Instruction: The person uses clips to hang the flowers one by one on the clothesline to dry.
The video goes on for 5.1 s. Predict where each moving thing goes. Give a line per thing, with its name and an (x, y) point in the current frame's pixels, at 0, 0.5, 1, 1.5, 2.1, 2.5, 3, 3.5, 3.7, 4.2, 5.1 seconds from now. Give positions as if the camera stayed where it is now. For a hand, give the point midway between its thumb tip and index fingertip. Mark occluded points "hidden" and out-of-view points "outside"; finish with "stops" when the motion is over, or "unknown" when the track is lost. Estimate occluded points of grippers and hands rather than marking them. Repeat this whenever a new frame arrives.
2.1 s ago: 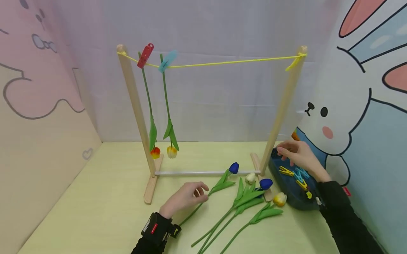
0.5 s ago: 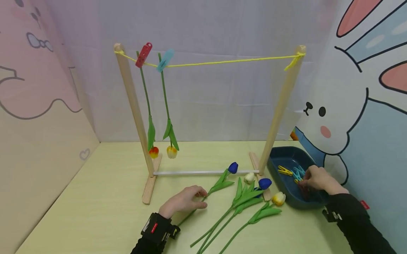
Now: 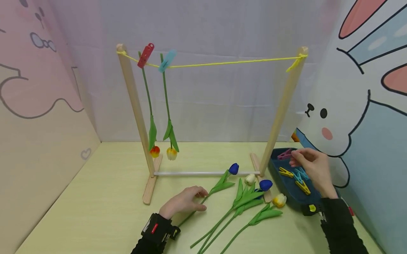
blue tulip: (207, 196) (207, 196) (207, 196) (208, 196) (207, 194) (206, 194) (205, 191) (204, 187) (203, 184) (205, 175) (204, 154)
purple clip: (286, 155) (251, 154) (256, 157) (261, 153) (267, 151) (266, 151) (267, 151) (268, 151) (268, 151) (270, 151) (276, 150)
left hand: (206, 203) (202, 206) (200, 207) (195, 212) (191, 210) (191, 208) (189, 205) (185, 199) (185, 196) (186, 185) (188, 169)
right hand: (291, 154) (257, 151) (258, 147) (265, 148) (272, 146) (272, 146) (272, 146) (273, 146) (274, 146) (275, 146) (282, 145)

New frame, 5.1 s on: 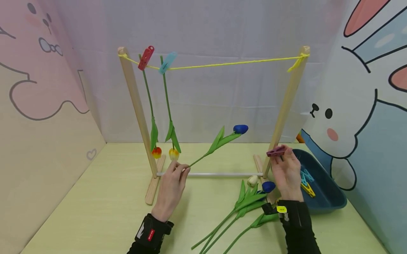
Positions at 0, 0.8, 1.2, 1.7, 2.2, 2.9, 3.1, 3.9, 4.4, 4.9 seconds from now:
blue tulip: (205, 155) (197, 151) (189, 150) (176, 153) (175, 155) (176, 137) (179, 131) (188, 114) (187, 109) (187, 107)
purple clip: (275, 152) (275, 152) (275, 152) (274, 152) (273, 150) (269, 138) (266, 132) (245, 97) (228, 78) (206, 62)
left hand: (189, 170) (180, 162) (171, 158) (156, 152) (154, 150) (168, 128) (174, 122) (187, 106) (187, 101) (188, 98)
right hand: (284, 146) (283, 146) (283, 146) (283, 146) (281, 145) (279, 133) (277, 126) (255, 89) (234, 65) (210, 46)

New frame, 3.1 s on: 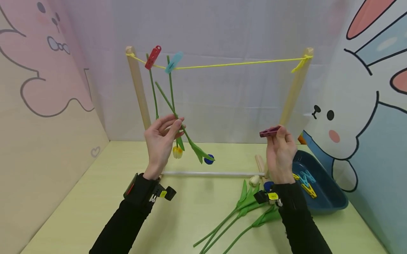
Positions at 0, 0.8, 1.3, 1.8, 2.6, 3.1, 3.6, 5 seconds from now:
blue tulip: (184, 129) (192, 113) (192, 108) stops
purple clip: (269, 132) (249, 97) (233, 78) (212, 63) (196, 58) (194, 61) (192, 63) (191, 64)
left hand: (179, 120) (192, 105) (192, 100) (193, 97) stops
right hand: (279, 126) (259, 89) (239, 66) (216, 47) (198, 41) (196, 44) (193, 47) (191, 49)

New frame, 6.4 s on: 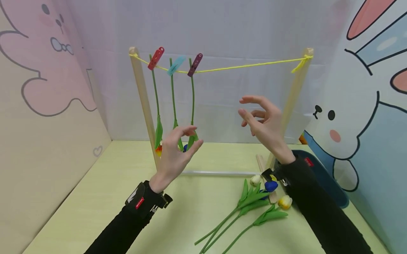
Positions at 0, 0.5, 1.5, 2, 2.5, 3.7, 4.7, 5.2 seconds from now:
yellow clip: hidden hidden (309, 189) (309, 189) (307, 188) hidden (272, 157) (277, 156)

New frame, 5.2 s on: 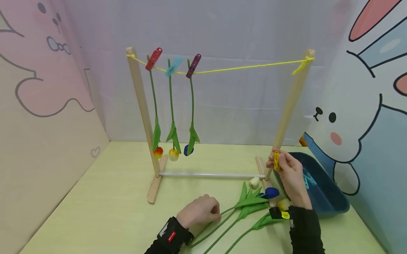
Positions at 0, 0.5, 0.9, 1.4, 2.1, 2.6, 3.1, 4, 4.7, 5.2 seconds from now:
yellow clip: (277, 160) (282, 160) (283, 159) (286, 160) (290, 161) stops
blue tulip: (233, 208) (229, 203) (226, 201) (221, 199) (214, 194) (211, 184) (211, 169) (203, 154) (195, 154) (188, 155)
left hand: (218, 219) (214, 212) (210, 207) (205, 203) (197, 195) (194, 188) (195, 178) (188, 163) (182, 157) (177, 154)
right hand: (276, 152) (281, 151) (281, 152) (287, 151) (291, 151) stops

